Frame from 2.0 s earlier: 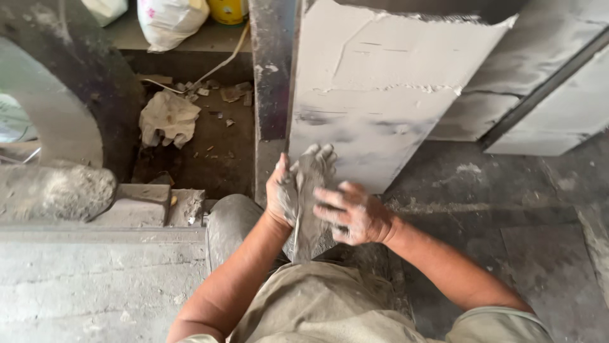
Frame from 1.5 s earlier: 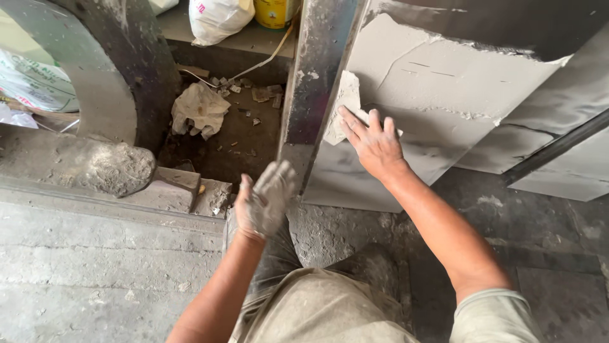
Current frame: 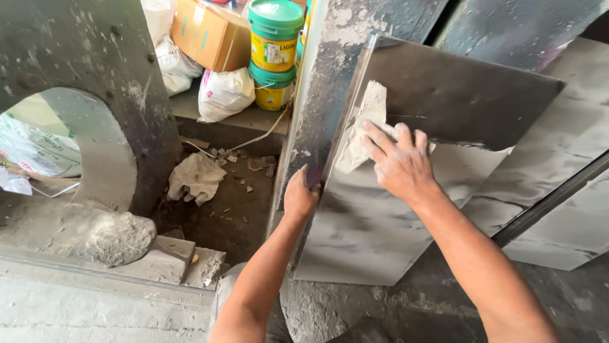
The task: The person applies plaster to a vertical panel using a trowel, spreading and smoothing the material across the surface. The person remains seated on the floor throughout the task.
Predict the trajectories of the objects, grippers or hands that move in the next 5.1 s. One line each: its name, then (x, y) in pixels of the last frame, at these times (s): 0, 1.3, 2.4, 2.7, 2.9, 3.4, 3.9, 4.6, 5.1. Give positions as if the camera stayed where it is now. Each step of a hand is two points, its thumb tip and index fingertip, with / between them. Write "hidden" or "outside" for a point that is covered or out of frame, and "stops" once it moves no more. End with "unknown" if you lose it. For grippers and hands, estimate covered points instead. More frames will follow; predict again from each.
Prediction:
plaster-covered T-shaped trowel: (366, 128) (393, 231) (438, 170) (529, 191) (525, 169) (384, 87) (486, 104) (520, 190) (412, 265)
left hand: (319, 183)/(305, 162) (337, 193)/(328, 167) (317, 190)/(305, 170) (313, 192)/(298, 172) (313, 191)/(299, 171) (323, 183)/(306, 164) (318, 192)/(306, 170) (304, 179)/(281, 162) (263, 208)/(287, 203)
right hand: (380, 161)/(364, 137) (394, 256)/(388, 243) (445, 199)/(435, 184) (531, 219)/(520, 200) (522, 206)/(518, 181) (398, 121)/(381, 94) (487, 132)/(481, 109) (506, 212)/(518, 192) (412, 284)/(421, 258)

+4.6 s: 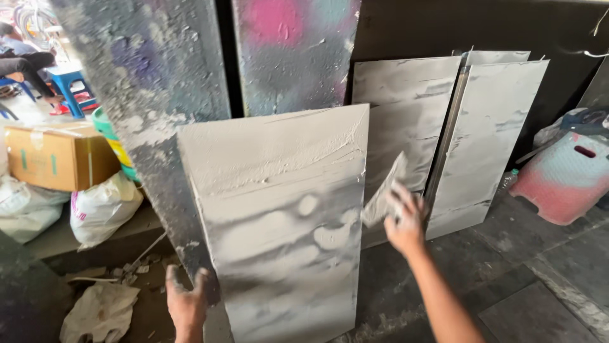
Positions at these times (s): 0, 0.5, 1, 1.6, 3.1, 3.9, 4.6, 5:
plaster-covered T-shaped trowel: (387, 191) (330, 311) (380, 119) outside (296, 183) outside outside outside
left hand: (201, 271)/(170, 263) (152, 336)/(192, 306) (208, 293)/(234, 282) (258, 331)/(294, 303) (259, 336)/(278, 321) (272, 305)/(306, 273) (204, 322)/(252, 292) outside/(257, 322)
right hand: (388, 214)/(385, 195) (340, 330)/(333, 301) (386, 141)/(380, 115) outside (312, 206)/(302, 195) outside/(300, 335) outside outside

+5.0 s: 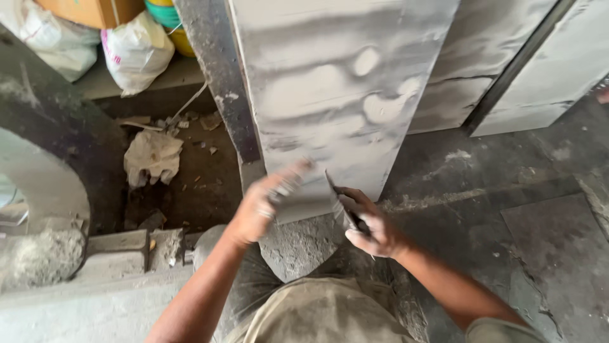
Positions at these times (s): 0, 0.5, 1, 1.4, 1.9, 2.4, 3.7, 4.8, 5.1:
plaster-covered T-shaped trowel: (343, 205) (323, 248) (293, 133) (399, 111) (457, 74) outside outside outside outside
left hand: (262, 200)/(300, 173) (304, 193)/(340, 180) (234, 160)/(216, 150) (251, 148)/(223, 129) (255, 143)/(228, 123) (268, 133)/(236, 117) (261, 132)/(231, 113) (275, 192)/(256, 175) (266, 183)/(250, 170)
right hand: (351, 237)/(339, 208) (363, 250)/(329, 251) (320, 154)/(300, 145) (411, 121)/(397, 118) (453, 101)/(446, 83) outside outside outside (272, 1)/outside

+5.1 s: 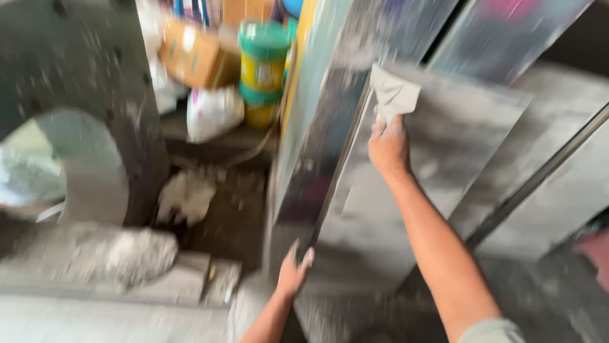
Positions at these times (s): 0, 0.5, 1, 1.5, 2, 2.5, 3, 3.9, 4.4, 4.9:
plaster-covered T-shaped trowel: (393, 96) (321, 276) (367, 265) (331, 314) (342, 207) (432, 218) (500, 221) (409, 247) (405, 281) (487, 224)
left hand: (315, 248)/(299, 234) (268, 241)/(281, 240) (317, 247)/(357, 246) (308, 217)/(340, 211) (294, 251)/(323, 250) (293, 276)/(313, 281) (304, 267)/(323, 265) (353, 237)/(407, 248) (363, 211)/(388, 209) (336, 252)/(356, 253)
right hand: (379, 121)/(392, 103) (317, 293)/(319, 278) (387, 291)/(383, 265) (357, 319)/(342, 310) (354, 231)/(349, 215) (442, 242)/(433, 228) (501, 241)/(496, 224) (414, 276)/(420, 248) (414, 288)/(407, 283) (488, 245)/(485, 227)

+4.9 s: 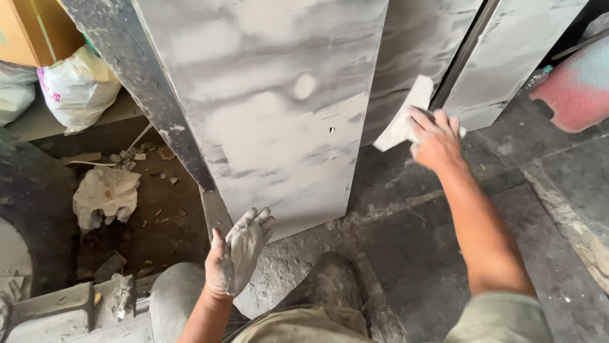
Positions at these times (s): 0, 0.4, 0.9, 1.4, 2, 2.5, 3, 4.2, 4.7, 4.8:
plaster-covered T-shaped trowel: (408, 116) (313, 249) (263, 143) (345, 87) (325, 108) (220, 110) (335, 87) (264, 205) (315, 184) (307, 194)
left hand: (213, 225)/(258, 207) (278, 220)/(303, 211) (182, 258)/(222, 239) (230, 258)/(259, 254) (271, 208)/(289, 213) (279, 239)/(291, 239) (285, 247)/(295, 246) (213, 200)/(262, 175) (262, 213)/(282, 176) (269, 189)/(297, 186)
right hand: (412, 139)/(406, 120) (333, 253)/(305, 254) (288, 166)/(261, 155) (359, 100)/(343, 98) (343, 135)/(327, 121) (247, 137)/(231, 123) (351, 116)/(335, 102) (301, 226)/(278, 209) (305, 192)/(290, 184) (305, 204)/(289, 198)

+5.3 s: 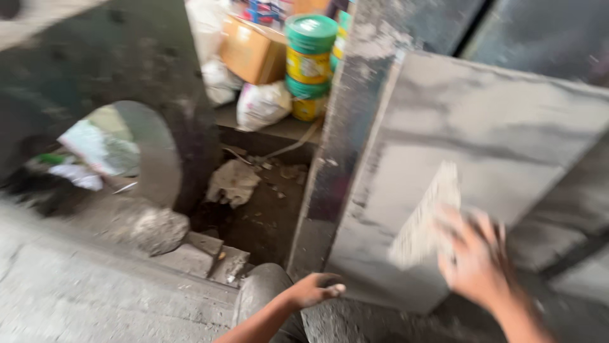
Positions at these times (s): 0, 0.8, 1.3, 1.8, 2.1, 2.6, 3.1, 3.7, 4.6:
plaster-covered T-shaped trowel: (430, 217) (548, 126) outside (346, 264) (413, 124) (410, 88) (569, 130) outside outside
left hand: (344, 290)/(339, 276) (344, 183)/(334, 171) (342, 163)/(323, 149) (306, 186)/(358, 177) (290, 165)/(313, 145) (319, 197)/(318, 185) (354, 175)/(340, 155) (348, 174)/(338, 159) (352, 172)/(342, 161)
right hand: (443, 252)/(432, 227) (554, 149)/(536, 134) (598, 182)/(593, 153) (379, 299)/(356, 281) (431, 160)/(412, 141) (426, 119)/(406, 100) (580, 165)/(558, 143) outside outside

